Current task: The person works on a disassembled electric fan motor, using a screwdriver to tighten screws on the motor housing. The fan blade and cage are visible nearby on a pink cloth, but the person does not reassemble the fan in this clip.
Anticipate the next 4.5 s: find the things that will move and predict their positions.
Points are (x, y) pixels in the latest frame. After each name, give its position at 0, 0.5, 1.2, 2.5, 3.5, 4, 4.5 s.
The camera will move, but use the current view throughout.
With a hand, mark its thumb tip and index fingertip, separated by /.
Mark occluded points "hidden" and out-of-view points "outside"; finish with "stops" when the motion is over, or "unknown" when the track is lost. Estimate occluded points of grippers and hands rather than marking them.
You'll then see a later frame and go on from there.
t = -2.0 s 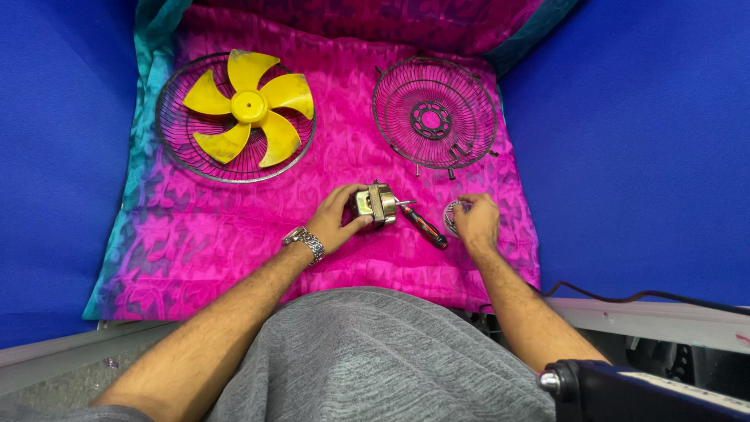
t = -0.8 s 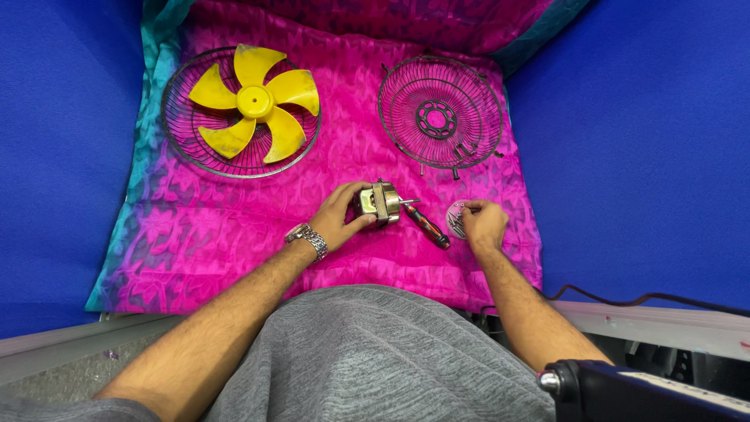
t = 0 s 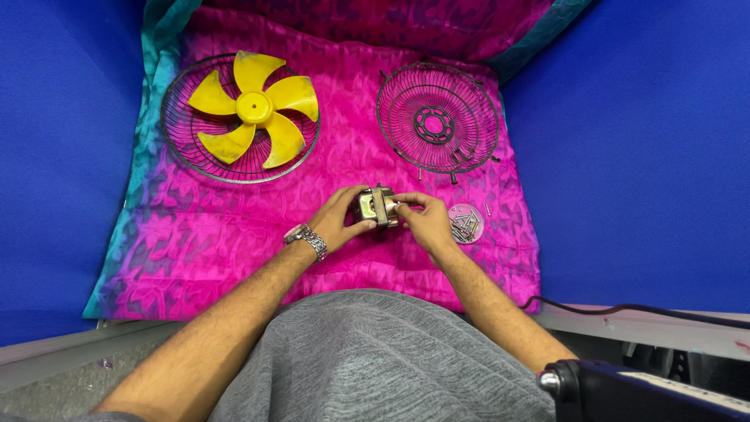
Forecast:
left hand: (372, 225)/(364, 185) (370, 184)/(367, 181) (372, 189)/(367, 183) (375, 223)/(380, 212) (367, 212)/(362, 214) stops
right hand: (399, 207)/(393, 199) (398, 195)/(389, 185) (401, 198)/(384, 186) (382, 219)/(385, 210) stops

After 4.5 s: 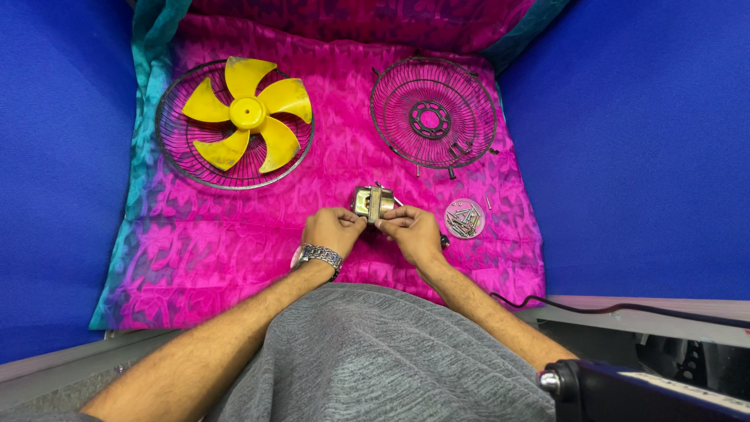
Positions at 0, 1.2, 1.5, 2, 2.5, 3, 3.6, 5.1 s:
left hand: (362, 219)/(353, 221) (363, 220)/(361, 222) (366, 224)/(357, 224) (362, 222)/(362, 227) (362, 220)/(362, 228) (365, 224)/(361, 233) (365, 230)/(347, 213) (361, 215)/(345, 194)

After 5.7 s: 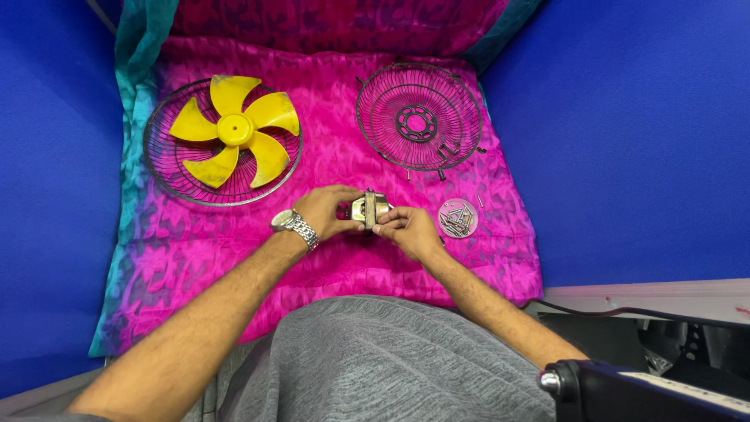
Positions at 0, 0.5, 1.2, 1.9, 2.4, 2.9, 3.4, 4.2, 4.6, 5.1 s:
left hand: (361, 229)/(361, 191) (359, 233)/(358, 191) (361, 229)/(358, 189) (358, 230)/(354, 192) (360, 219)/(360, 208) (352, 228)/(351, 218) (354, 231)/(354, 221) (350, 239)/(353, 230) (355, 236)/(358, 228) (351, 232)/(351, 226)

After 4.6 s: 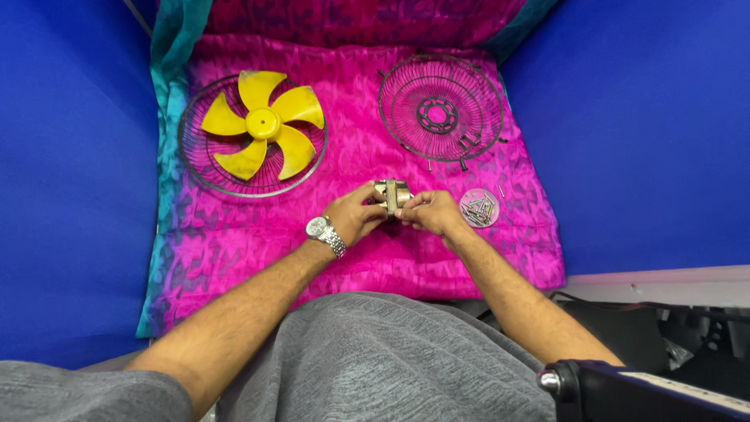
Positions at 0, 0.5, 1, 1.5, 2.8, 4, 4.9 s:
left hand: (381, 222)/(384, 214) (376, 218)/(377, 212) (378, 212)/(376, 197) (380, 212)/(378, 205) (377, 211)/(372, 204) (377, 213)/(373, 208) (382, 207)/(379, 198)
right hand: (398, 213)/(404, 211) (395, 210)/(401, 206) (393, 207)/(400, 202) (393, 206)/(400, 202) (387, 205)/(394, 203) (391, 205)/(397, 202) (508, 206)/(509, 195)

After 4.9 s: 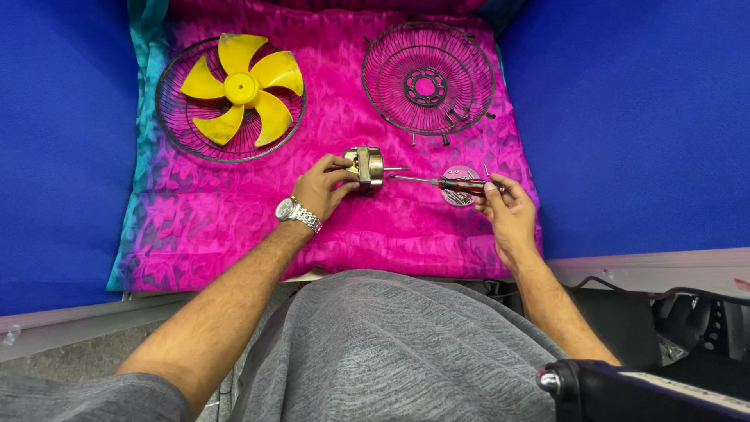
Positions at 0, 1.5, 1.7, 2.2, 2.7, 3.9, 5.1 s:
red and black screwdriver: (446, 184) (431, 183) (431, 182) (432, 172) stops
right hand: (487, 188)/(490, 177) (468, 181)/(461, 171) (467, 178)/(460, 172) (465, 153)/(457, 170) (473, 153)/(463, 148) (462, 155)/(463, 165) (457, 162)/(461, 165)

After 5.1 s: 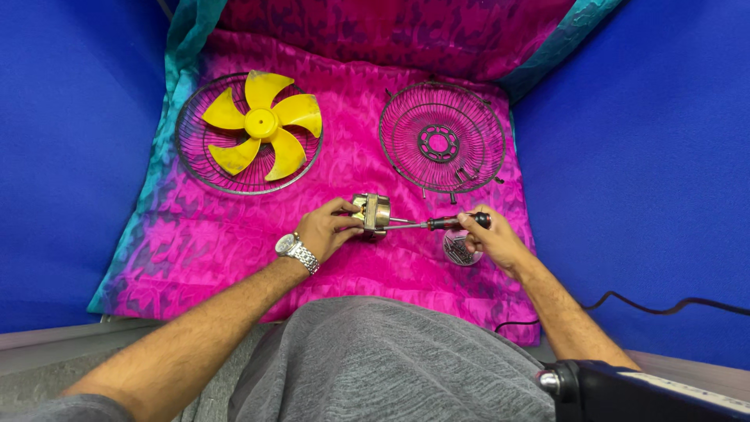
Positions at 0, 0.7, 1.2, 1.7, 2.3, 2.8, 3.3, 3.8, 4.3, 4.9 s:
right hand: (460, 217)/(463, 221) (460, 232)/(456, 227) (459, 234)/(457, 230) (457, 239)/(457, 223) (456, 240)/(453, 226) (462, 236)/(460, 220) (459, 217)/(459, 216) (458, 217)/(459, 218) (459, 229)/(460, 223) (456, 233)/(456, 231)

